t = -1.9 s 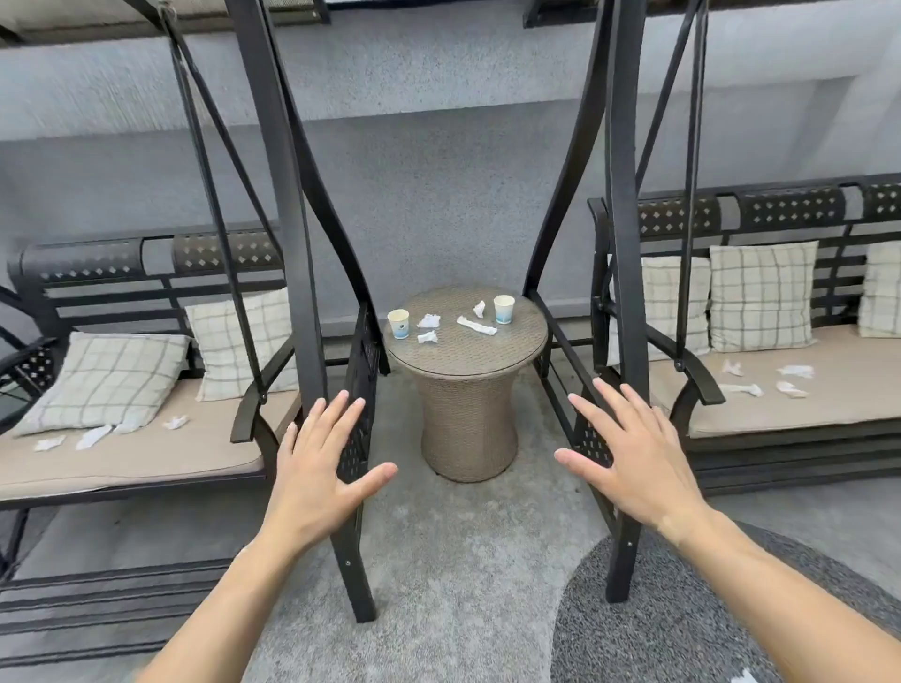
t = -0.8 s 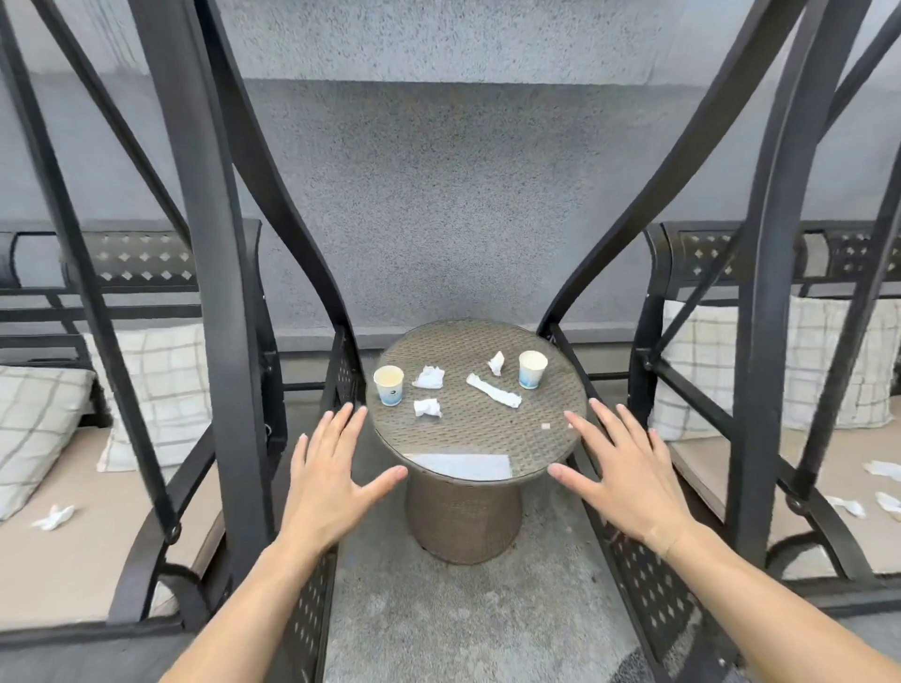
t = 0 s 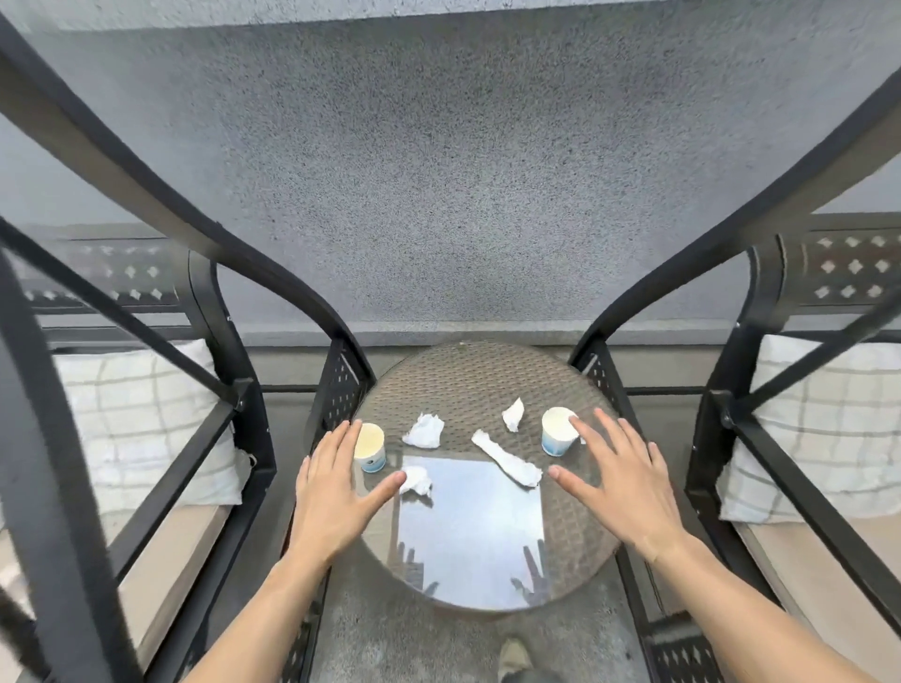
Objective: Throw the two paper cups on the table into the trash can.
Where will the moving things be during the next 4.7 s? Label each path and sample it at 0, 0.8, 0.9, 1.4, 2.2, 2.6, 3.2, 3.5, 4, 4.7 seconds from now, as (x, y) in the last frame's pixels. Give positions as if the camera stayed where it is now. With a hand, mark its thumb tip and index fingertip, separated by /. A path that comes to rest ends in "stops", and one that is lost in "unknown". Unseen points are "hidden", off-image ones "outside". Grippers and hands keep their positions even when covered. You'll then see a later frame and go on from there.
paper cup with tan interior: (369, 446) (369, 446) (364, 447) (369, 455) (354, 441) (323, 486) outside outside hidden hidden
paper cup with white interior: (559, 431) (559, 431) (559, 431) (563, 440) (512, 397) (456, 405) (291, 630) outside hidden hidden
left hand: (400, 471)/(356, 418) (388, 440)/(345, 412) (386, 443)/(345, 414) (382, 452)/(359, 418) (369, 439)/(340, 406) (346, 485)/(299, 456) outside unknown
right hand: (557, 466)/(576, 417) (543, 434)/(572, 398) (538, 437)/(566, 400) (545, 437)/(567, 404) (494, 400)/(506, 362) (448, 422)/(444, 373) outside/(246, 623) outside unknown

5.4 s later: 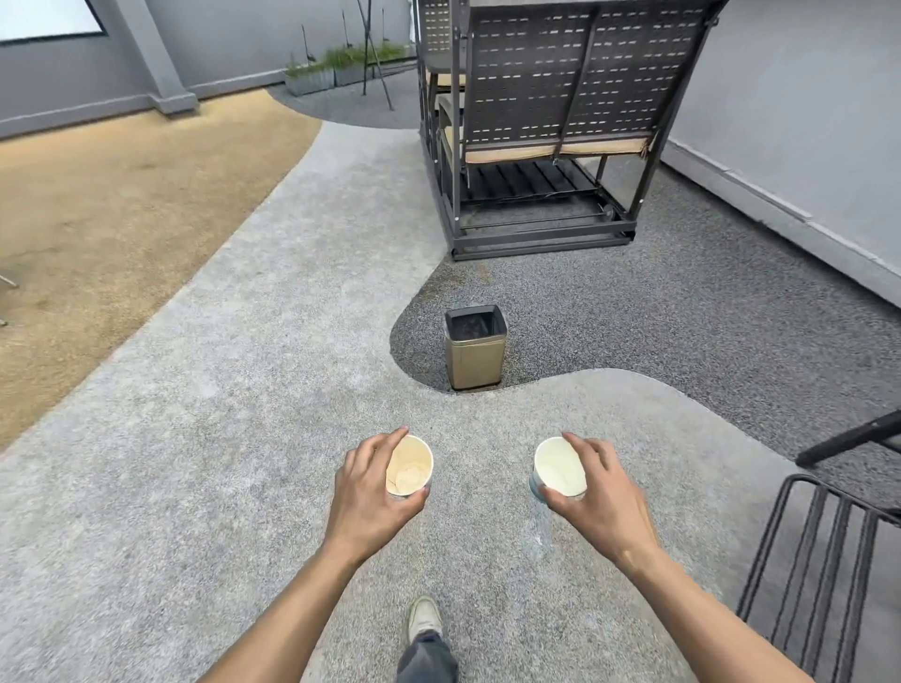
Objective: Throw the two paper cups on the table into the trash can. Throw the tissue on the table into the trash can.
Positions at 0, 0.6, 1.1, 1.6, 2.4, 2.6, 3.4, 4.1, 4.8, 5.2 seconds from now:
paper cup with tan interior: (410, 466) (384, 333) (425, 264) (441, 232) (444, 239) (451, 266) (468, 335) (462, 341) stops
paper cup with white interior: (559, 469) (500, 332) (514, 266) (513, 238) (493, 245) (493, 268) (481, 335) (475, 340) stops
left hand: (427, 479)/(402, 422) (396, 336)/(379, 301) (436, 266)/(423, 236) (451, 228)/(439, 204) (448, 235)/(441, 215) (454, 260)/(449, 243) (470, 329)/(464, 316) (472, 291)/(463, 279) (515, 155)/(518, 141) (548, 159)/(570, 146)
right hand: (534, 480)/(562, 429) (478, 331)/(502, 300) (501, 262)/(515, 240) (500, 230)/(515, 214) (482, 237)/(492, 221) (485, 261)/(492, 245) (477, 327)/(482, 315) (482, 290)/(487, 279) (543, 158)/(561, 141) (572, 174)/(605, 160)

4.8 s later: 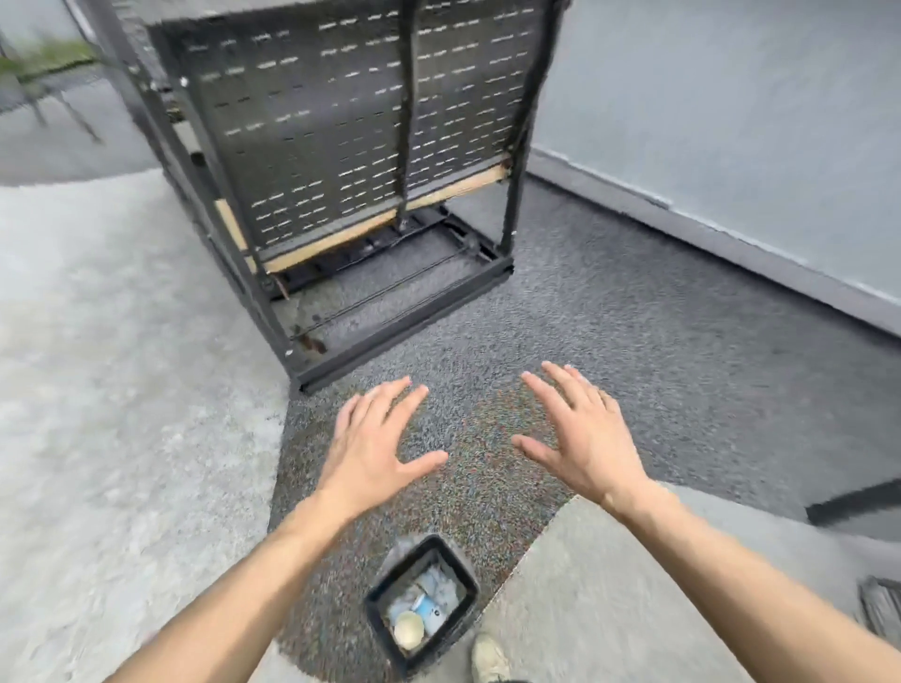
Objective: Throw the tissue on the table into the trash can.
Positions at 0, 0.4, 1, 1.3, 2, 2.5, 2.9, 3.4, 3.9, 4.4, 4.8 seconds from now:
left hand: (447, 453)/(425, 383) (615, 565)/(622, 458) unknown
right hand: (519, 438)/(535, 373) (735, 635)/(812, 567) unknown

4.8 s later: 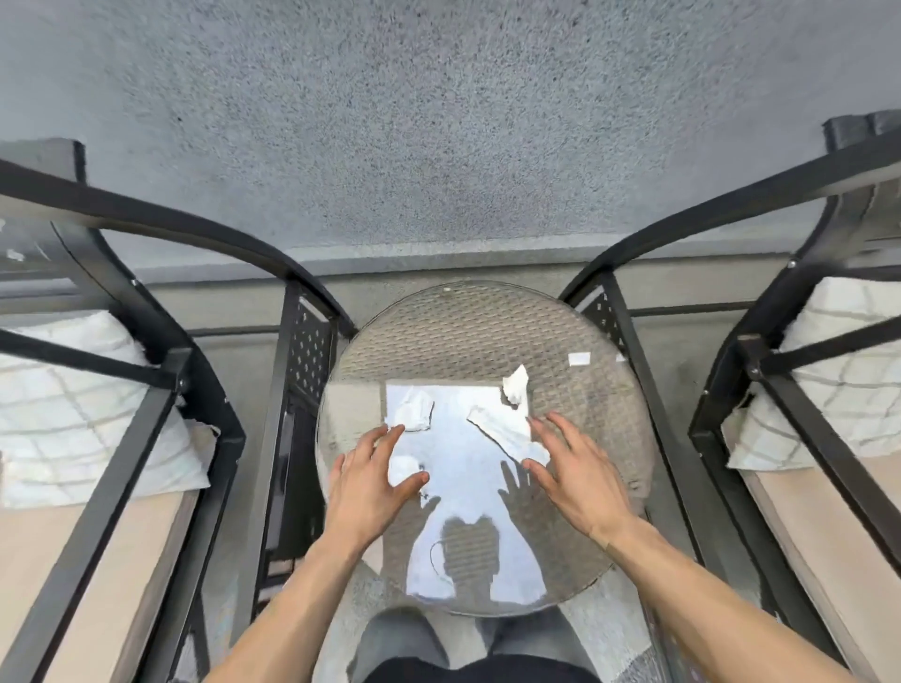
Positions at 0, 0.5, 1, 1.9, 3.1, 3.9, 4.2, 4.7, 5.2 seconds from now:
crumpled white tissue wad: (405, 472) (405, 472) (407, 498) (421, 423) (344, 476) outside hidden hidden hidden
long twisted white tissue: (507, 435) (507, 435) (491, 438) (497, 412) (450, 426) outside outside hidden hidden
left hand: (425, 469)/(398, 422) (419, 479)/(398, 444) (397, 493)/(408, 478) (407, 415)/(414, 403) (341, 483)/(328, 463) outside unknown
right hand: (529, 455)/(535, 414) (520, 444)/(512, 415) (516, 453)/(500, 439) (521, 416)/(507, 410) (456, 430)/(445, 403) outside outside unknown

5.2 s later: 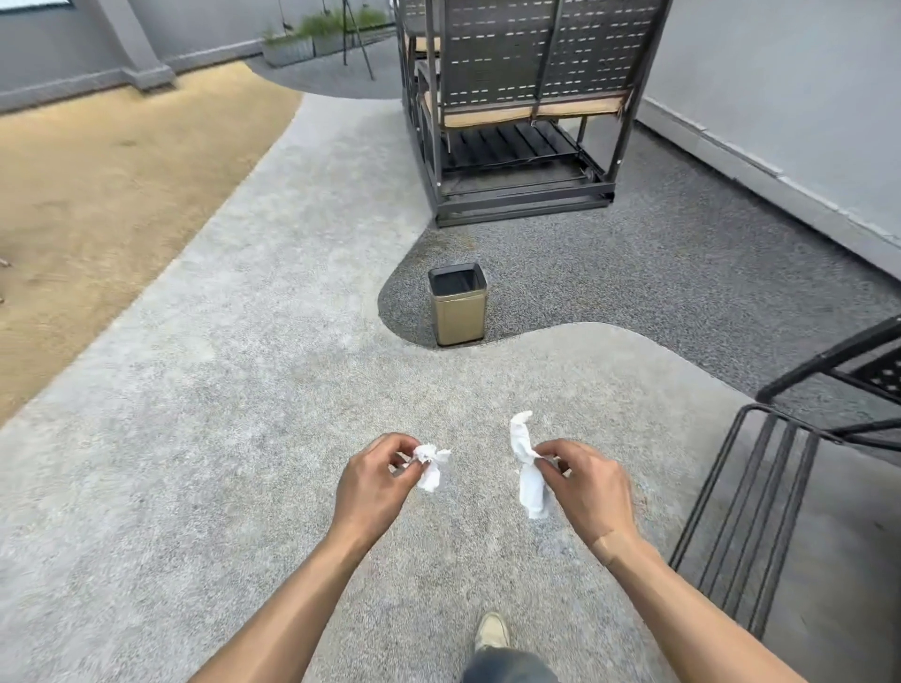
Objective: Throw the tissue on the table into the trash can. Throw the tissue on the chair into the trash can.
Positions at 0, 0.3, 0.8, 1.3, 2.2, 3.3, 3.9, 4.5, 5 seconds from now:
crumpled white tissue wad: (429, 465) (432, 388) (413, 293) (404, 228) (430, 170) (436, 234) (447, 281) stops
long twisted white tissue: (528, 465) (522, 392) (490, 307) (464, 243) (471, 189) (468, 248) (468, 294) stops
left hand: (425, 460)/(423, 449) (429, 383)/(425, 374) (408, 282)/(406, 276) (398, 219)/(397, 213) (426, 158)/(424, 156) (433, 222)/(432, 222) (445, 272)/(443, 272) (450, 229)/(448, 228) (478, 146)/(479, 141)
right hand: (536, 460)/(534, 449) (530, 380)/(529, 370) (488, 282)/(487, 277) (461, 221)/(460, 215) (470, 162)/(470, 159) (466, 221)/(467, 223) (469, 271)/(469, 273) (474, 226)/(478, 224) (500, 146)/(510, 146)

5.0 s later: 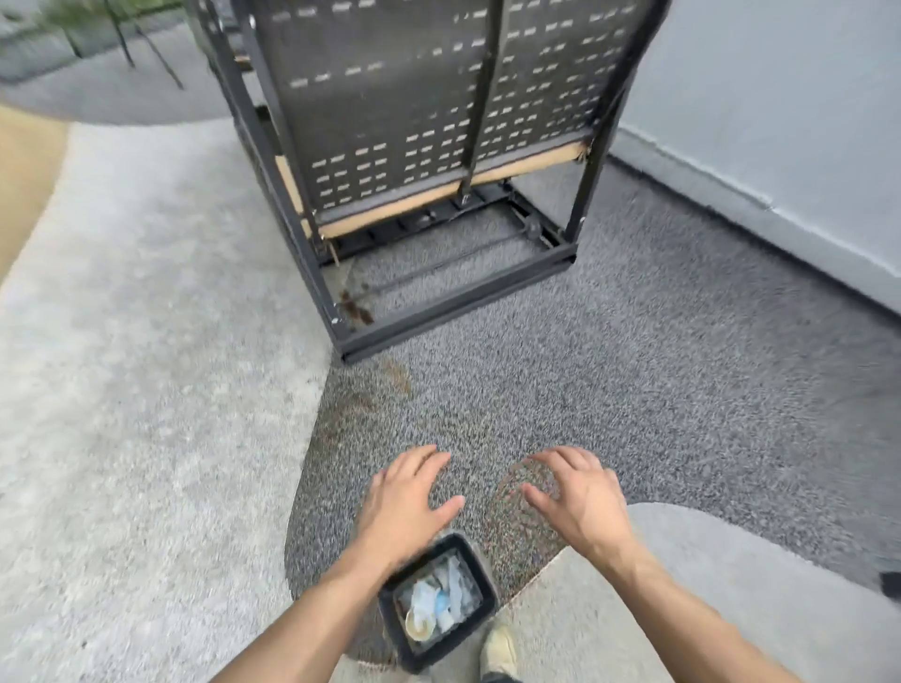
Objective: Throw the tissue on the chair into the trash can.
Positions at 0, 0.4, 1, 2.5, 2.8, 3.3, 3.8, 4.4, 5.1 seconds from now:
left hand: (466, 497)/(452, 446) (552, 521)/(552, 442) outside outside unknown
right hand: (525, 485)/(536, 452) (631, 565)/(664, 519) outside unknown

